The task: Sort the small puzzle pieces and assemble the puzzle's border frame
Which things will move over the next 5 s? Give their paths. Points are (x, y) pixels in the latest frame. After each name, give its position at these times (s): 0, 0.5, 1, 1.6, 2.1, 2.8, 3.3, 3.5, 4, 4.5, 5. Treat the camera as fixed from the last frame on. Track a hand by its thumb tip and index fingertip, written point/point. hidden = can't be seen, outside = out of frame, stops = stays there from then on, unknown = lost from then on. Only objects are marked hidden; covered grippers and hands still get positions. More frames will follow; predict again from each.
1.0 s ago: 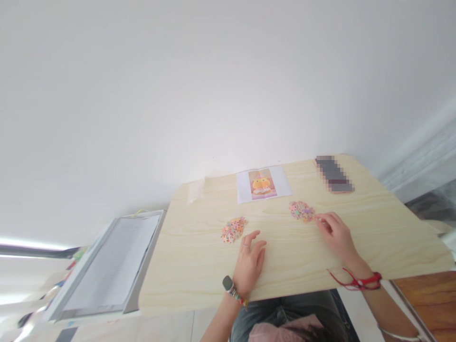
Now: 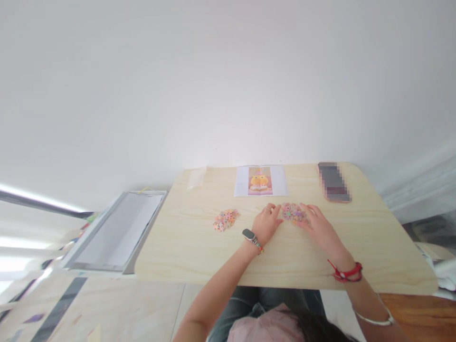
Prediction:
pile of pastel puzzle edge pieces: (294, 213) (293, 213) (266, 209) (266, 210) (267, 212) stops
left hand: (280, 222)/(281, 208) (290, 218)/(294, 208) (264, 214)/(267, 205) (264, 229)/(269, 214) (262, 220)/(269, 208) (255, 217)/(265, 204) (254, 217)/(266, 204) (255, 218)/(267, 209) (255, 218)/(266, 208) (255, 218)/(265, 208) (260, 216)/(269, 208)
right hand: (299, 219)/(298, 204) (293, 217)/(289, 208) (268, 213)/(262, 205) (274, 228)/(268, 216) (272, 222)/(266, 207) (272, 218)/(269, 208) (271, 217)/(266, 208) (274, 217)/(272, 208) stops

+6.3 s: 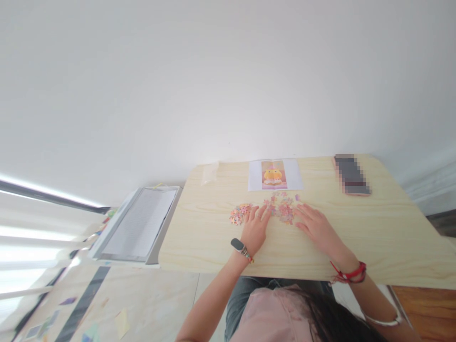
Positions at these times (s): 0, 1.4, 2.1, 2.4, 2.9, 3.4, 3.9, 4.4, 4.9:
left hand: (260, 221)/(272, 208) (272, 229)/(283, 216) (274, 233)/(286, 220) (276, 231)/(286, 218) (270, 225)/(275, 210) (271, 215)/(271, 205) (272, 213)/(272, 205) (269, 211)/(272, 201) (268, 214)/(268, 204)
right hand: (297, 221)/(291, 209) (294, 225)/(290, 216) (300, 222)/(297, 219) (297, 221)/(294, 215) (301, 224)/(294, 220) (288, 209)/(281, 205) (281, 203)/(282, 204) (299, 201)/(296, 199) (283, 209)/(273, 203)

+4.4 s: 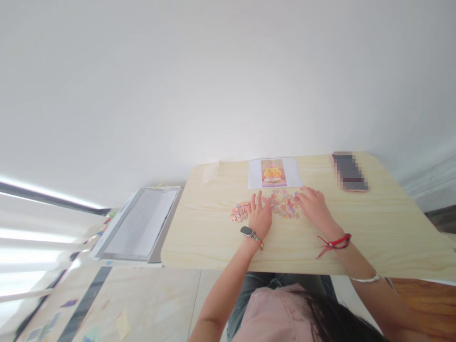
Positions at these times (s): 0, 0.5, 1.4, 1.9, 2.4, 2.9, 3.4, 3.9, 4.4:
left hand: (269, 210)/(272, 200) (268, 213)/(268, 203) (272, 215)/(273, 201) (274, 215)/(273, 199) (260, 220)/(263, 213) stops
right hand: (298, 200)/(296, 198) (283, 207)/(273, 202) (288, 206)/(281, 201) (289, 207)/(281, 203) (307, 221)/(301, 217) (300, 219)/(297, 218) (301, 217)/(298, 217) (303, 211)/(299, 210) (309, 214)/(306, 214)

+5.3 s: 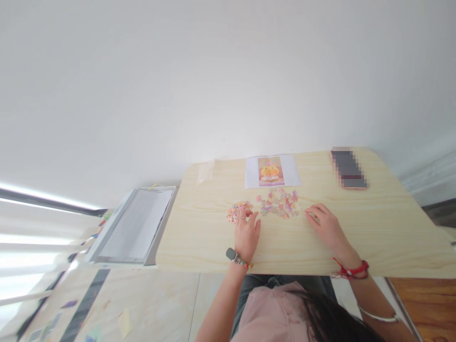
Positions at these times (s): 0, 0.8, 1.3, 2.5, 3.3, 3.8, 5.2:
left hand: (256, 220)/(259, 214) (256, 218)/(258, 213) (260, 216)/(262, 215) (263, 219)/(265, 215) (259, 215)/(261, 212) (280, 198)/(283, 196) (266, 220)/(270, 210)
right hand: (307, 216)/(303, 215) (285, 205)/(282, 206) (276, 210)/(274, 209) (293, 210)/(291, 206) (294, 199)/(292, 200) (295, 196)/(291, 197) (280, 219)/(279, 218)

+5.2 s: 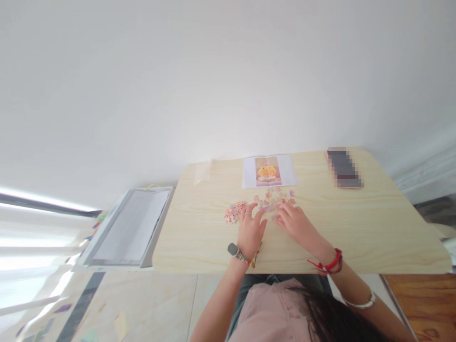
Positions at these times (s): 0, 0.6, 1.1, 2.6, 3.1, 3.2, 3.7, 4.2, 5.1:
left hand: (264, 219)/(268, 210) (263, 226)/(266, 225) (265, 225)/(268, 222) (259, 228)/(263, 223) (259, 227)/(262, 221) (259, 226)/(262, 221) (259, 226)/(262, 221) (260, 226)/(263, 221) (263, 225)/(265, 221)
right hand: (278, 219)/(277, 218) (273, 226)/(271, 226) (288, 217)/(284, 217) (298, 198)/(294, 195) (297, 195)/(294, 195) (297, 195)/(295, 195) (297, 194)/(293, 194) (301, 204)/(296, 203) (296, 216)/(292, 214)

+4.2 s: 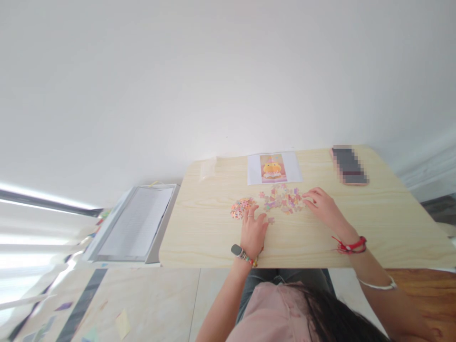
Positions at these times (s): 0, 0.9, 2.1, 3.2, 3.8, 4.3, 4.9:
left hand: (264, 223)/(267, 217) (268, 222)/(270, 218) (265, 224)/(269, 219) (267, 221)/(271, 221) (268, 223)/(273, 221) (269, 229)/(275, 223) (268, 225)/(270, 221)
right hand: (305, 200)/(301, 199) (300, 212)/(296, 211) (286, 207)/(284, 208) (286, 225)/(286, 227) (280, 221)/(280, 223) (282, 222)/(278, 221) (301, 221)/(296, 219)

